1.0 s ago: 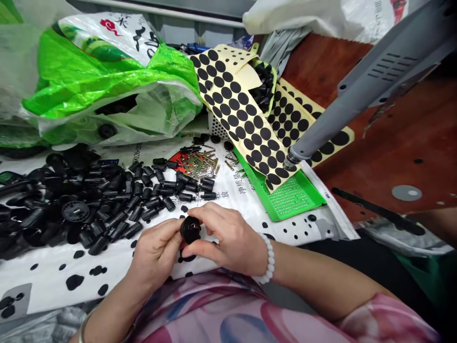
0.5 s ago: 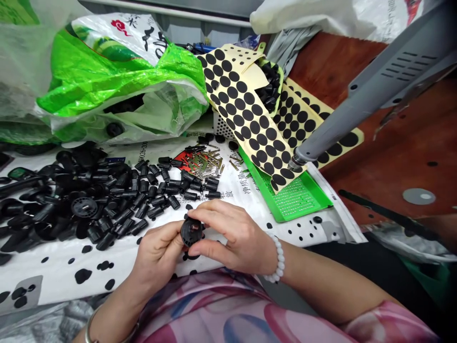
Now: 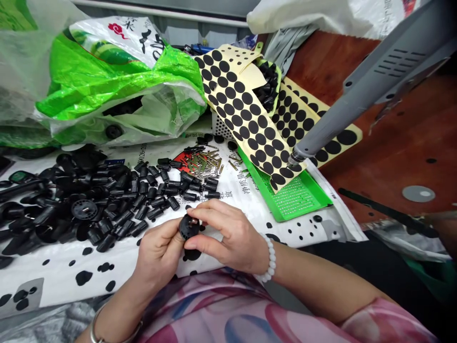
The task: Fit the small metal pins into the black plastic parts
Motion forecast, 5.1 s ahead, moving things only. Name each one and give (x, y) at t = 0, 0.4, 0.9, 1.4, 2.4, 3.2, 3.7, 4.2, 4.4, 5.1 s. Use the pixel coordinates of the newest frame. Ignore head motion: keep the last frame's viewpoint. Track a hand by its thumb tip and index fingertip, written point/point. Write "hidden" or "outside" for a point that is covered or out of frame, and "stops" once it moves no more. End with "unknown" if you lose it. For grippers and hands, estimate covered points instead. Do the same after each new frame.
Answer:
black plastic disc: (189, 227) (197, 235) (222, 219) (227, 219) (220, 216) (239, 215) (230, 233) (223, 240) (221, 230) (217, 233)
small metal pin: (193, 222) (201, 233) (225, 217) (231, 216) (223, 214) (247, 214) (234, 228) hidden hidden hidden
black plastic tube: hidden hidden hidden hidden (175, 202) (210, 214) (214, 234) (215, 240) (213, 233) (207, 234)
left hand: (185, 229)/(195, 228) (191, 236)/(203, 236) (182, 202)/(168, 209) (184, 200)/(174, 202) (179, 207)/(177, 196) (209, 222)/(211, 210) (212, 232)/(220, 230) (216, 235)/(221, 244) (211, 232)/(217, 227) (205, 231)/(212, 226)
right hand: (185, 248)/(186, 216) (205, 235)/(201, 237) (231, 219)/(227, 219) (236, 220)/(232, 219) (229, 218)/(225, 216) (248, 217)/(244, 212) (239, 236)/(229, 228) (227, 259)/(216, 226) (220, 231)/(219, 228) (214, 255)/(207, 220)

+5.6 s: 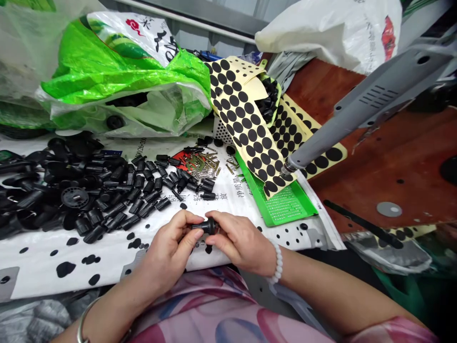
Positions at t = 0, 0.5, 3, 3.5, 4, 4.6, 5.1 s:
black plastic disc: (211, 227) (199, 225) hidden hidden hidden hidden hidden
black plastic tube: (202, 228) (193, 228) hidden hidden hidden hidden hidden
black plastic disc: hidden hidden hidden hidden (164, 202) (164, 226) (159, 226)
left hand: (199, 228)/(201, 225) (188, 221)/(195, 202) unknown
right hand: (206, 239)/(205, 223) (195, 234)/(196, 236) (205, 169)/(204, 166) (194, 147)/(196, 142) (169, 209)/(159, 199) (214, 169)/(219, 167) (200, 178)/(198, 177)

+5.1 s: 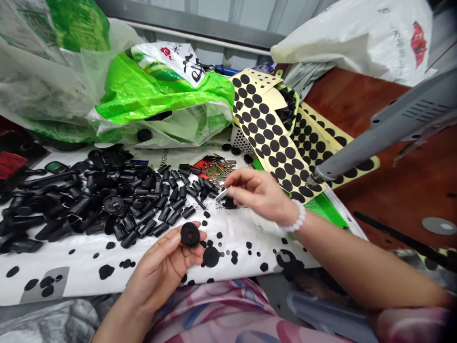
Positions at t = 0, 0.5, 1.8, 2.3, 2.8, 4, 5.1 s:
black plastic disc: (190, 234) (198, 238) (213, 252) (213, 252) (214, 253) (211, 253) (213, 259)
small metal pin: (222, 194) (207, 236) (219, 251) (211, 252) (203, 254) hidden (217, 259)
left hand: (184, 234)/(197, 225) (192, 241)/(199, 223) (209, 257)/(213, 234) (212, 258)/(215, 235) (202, 254)/(207, 237) (202, 253)/(216, 247) (198, 257)/(210, 250)
right hand: (228, 188)/(225, 187) (220, 238)/(210, 240) (223, 259)/(217, 255) (219, 253)/(213, 249) (230, 258)/(217, 252) (219, 264)/(202, 240) (217, 283)/(212, 245)

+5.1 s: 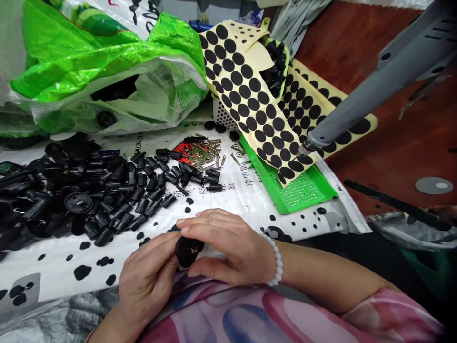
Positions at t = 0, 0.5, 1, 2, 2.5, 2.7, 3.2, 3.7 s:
black plastic disc: (189, 250) (191, 253) (193, 250) (252, 221) (250, 221) (249, 216) (238, 222) (219, 229)
small metal pin: (193, 250) (197, 250) (197, 247) (257, 219) (256, 219) (255, 214) (246, 220) (224, 228)
black plastic tube: hidden hidden hidden hidden (199, 203) (202, 208) (205, 221) (209, 227)
left hand: (177, 248)/(189, 239) (177, 247)/(190, 237) (179, 247)/(194, 238) (208, 194)/(215, 194) (199, 207)/(197, 200) (203, 213)/(205, 200) (200, 222)/(205, 210) (203, 229)/(212, 217)
right hand: (187, 278)/(181, 238) (191, 277)/(186, 238) (199, 261)/(191, 239) (258, 225)/(260, 216) (257, 224)/(257, 216) (255, 219)/(256, 213) (245, 226)/(245, 218) (229, 232)/(221, 229)

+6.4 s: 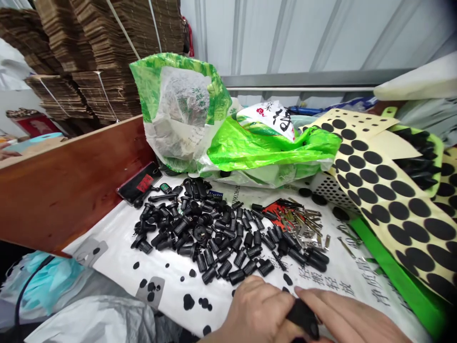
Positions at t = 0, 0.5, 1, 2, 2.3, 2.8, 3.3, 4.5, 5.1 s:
black plastic disc: (305, 317) (293, 296) (271, 267) (221, 250) hidden hidden hidden hidden hidden
black plastic tube: (293, 312) (285, 293) (265, 269) (213, 255) hidden hidden hidden hidden hidden
black plastic tube: hidden hidden hidden hidden hidden (273, 269) (267, 265) (273, 292) (287, 314)
thin dark pin: hidden hidden hidden hidden hidden hidden hidden (298, 299) (310, 317)
left hand: (306, 321)/(295, 312) (278, 296)/(286, 287) (266, 283)/(268, 269) (220, 258)/(217, 243) (184, 218)/(175, 204) (274, 271)/(274, 257) (270, 271)/(266, 261) (269, 302)/(271, 283) (284, 317)/(288, 303)

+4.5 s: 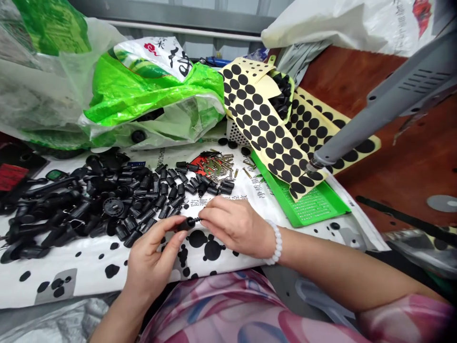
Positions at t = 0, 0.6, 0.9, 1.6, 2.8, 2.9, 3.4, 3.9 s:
black plastic tube: (186, 224) (194, 233) (197, 234) (192, 226) (206, 244) (204, 243) (206, 244) (207, 249)
thin dark pin: (198, 219) (205, 226) (208, 230) (223, 209) (217, 240) (217, 242) (219, 242) (220, 245)
left hand: (183, 233)/(184, 219) (191, 236)/(194, 226) (195, 240)/(196, 230) (191, 232)/(187, 219) (200, 250)/(206, 238) (202, 249)/(206, 237) (200, 251)/(205, 241) (202, 253)/(207, 242)
right hand: (203, 221)/(199, 221) (211, 237)/(205, 237) (211, 235)/(209, 236) (228, 217)/(228, 209) (221, 240)/(223, 244) (220, 243)/(218, 244) (221, 244)/(220, 249) (223, 248)/(222, 253)

